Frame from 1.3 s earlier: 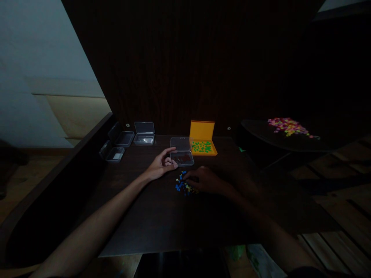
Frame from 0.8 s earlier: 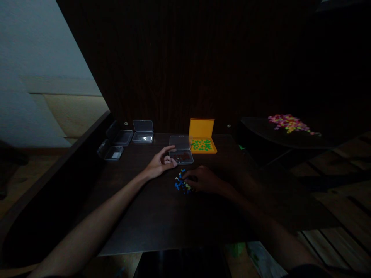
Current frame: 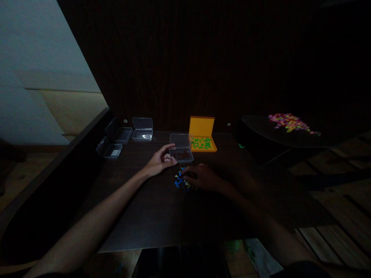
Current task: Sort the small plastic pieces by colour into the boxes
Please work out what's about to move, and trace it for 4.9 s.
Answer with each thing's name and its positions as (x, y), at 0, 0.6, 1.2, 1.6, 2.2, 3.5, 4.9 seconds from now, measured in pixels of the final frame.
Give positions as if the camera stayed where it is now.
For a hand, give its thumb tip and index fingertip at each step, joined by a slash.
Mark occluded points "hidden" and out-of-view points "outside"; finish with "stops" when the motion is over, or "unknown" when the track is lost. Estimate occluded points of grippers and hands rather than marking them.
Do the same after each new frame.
small dark red plastic piece: hidden hidden hidden hidden (187, 172) (179, 154) hidden
right hand: (184, 178)/(181, 175) (185, 176)/(184, 176) (186, 172)/(185, 173) (187, 172)/(187, 172) (187, 175)/(183, 173) (182, 155)/(180, 155) (178, 162)/(172, 166)

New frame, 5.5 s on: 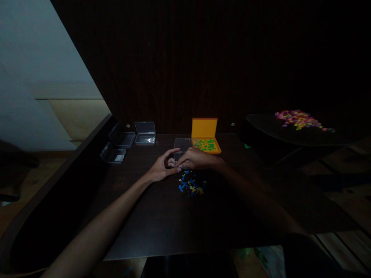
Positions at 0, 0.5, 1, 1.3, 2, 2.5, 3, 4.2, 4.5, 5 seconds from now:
right hand: (180, 167)/(175, 169) (183, 169)/(180, 169) (181, 162)/(178, 163) (179, 163)/(177, 166) (182, 160)/(176, 162) (189, 161)/(188, 162) (194, 178)/(192, 175) (180, 160)/(177, 161) (180, 163)/(174, 163) (188, 176)/(185, 180)

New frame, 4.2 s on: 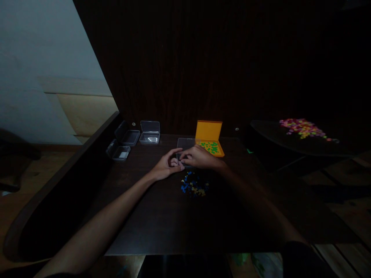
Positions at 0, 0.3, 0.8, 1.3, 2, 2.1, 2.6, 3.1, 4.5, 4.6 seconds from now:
small dark red plastic piece: hidden hidden hidden hidden (185, 182) (185, 175) (182, 163) (183, 163) hidden hidden
right hand: (184, 161)/(180, 161) (183, 164)/(178, 164) (191, 177)/(187, 181) (189, 179)/(185, 184) (189, 182)/(186, 184) (190, 176)/(187, 178) (184, 165)/(182, 164) (186, 164)/(183, 163) (204, 185)/(202, 185) (204, 185)/(203, 186)

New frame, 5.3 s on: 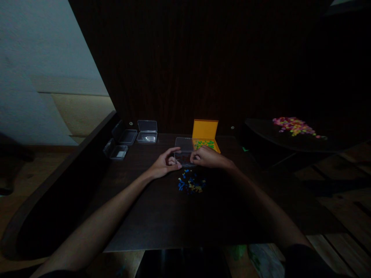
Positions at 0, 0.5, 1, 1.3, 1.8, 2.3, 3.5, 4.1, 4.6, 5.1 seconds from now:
small dark red plastic piece: hidden hidden hidden hidden hidden (193, 182) (193, 158) hidden hidden hidden
right hand: (194, 161)/(192, 163) (198, 165)/(197, 166) (198, 185)/(195, 185) (195, 186)/(189, 186) (196, 185)/(193, 182) (195, 186)/(194, 185) (197, 159)/(193, 161) (198, 190)/(195, 189) stops

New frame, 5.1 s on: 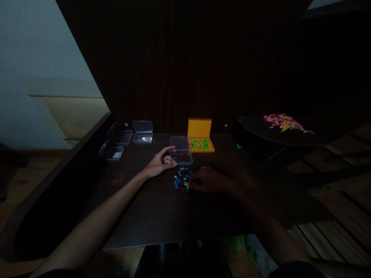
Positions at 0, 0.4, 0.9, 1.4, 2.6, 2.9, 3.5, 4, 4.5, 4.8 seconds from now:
small dark red plastic piece: (190, 184) (185, 158) (178, 160) hidden hidden hidden hidden hidden hidden hidden
small dark red plastic piece: hidden hidden hidden hidden hidden hidden (186, 187) (185, 155) (179, 160) hidden
right hand: (192, 188)/(191, 189) (187, 158)/(185, 159) (181, 160)/(178, 162) (187, 161)/(184, 161) (188, 190)/(187, 183) (189, 190)/(188, 181) (189, 190)/(186, 183) (187, 155)/(182, 155) (182, 160)/(178, 163) (180, 160)/(177, 162)

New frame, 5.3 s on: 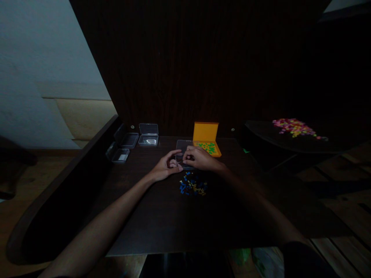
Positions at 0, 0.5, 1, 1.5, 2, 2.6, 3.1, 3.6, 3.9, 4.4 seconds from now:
small dark red plastic piece: hidden hidden hidden hidden hidden hidden hidden hidden (183, 187) (183, 161)
right hand: (185, 161)/(184, 161) (190, 163)/(185, 165) (189, 165)/(184, 166) (186, 164)/(183, 166) (186, 163)/(182, 164) (190, 162)/(182, 164) (190, 182)/(185, 183) (190, 199)/(185, 199) (186, 188)/(183, 190) (187, 162)/(182, 163)

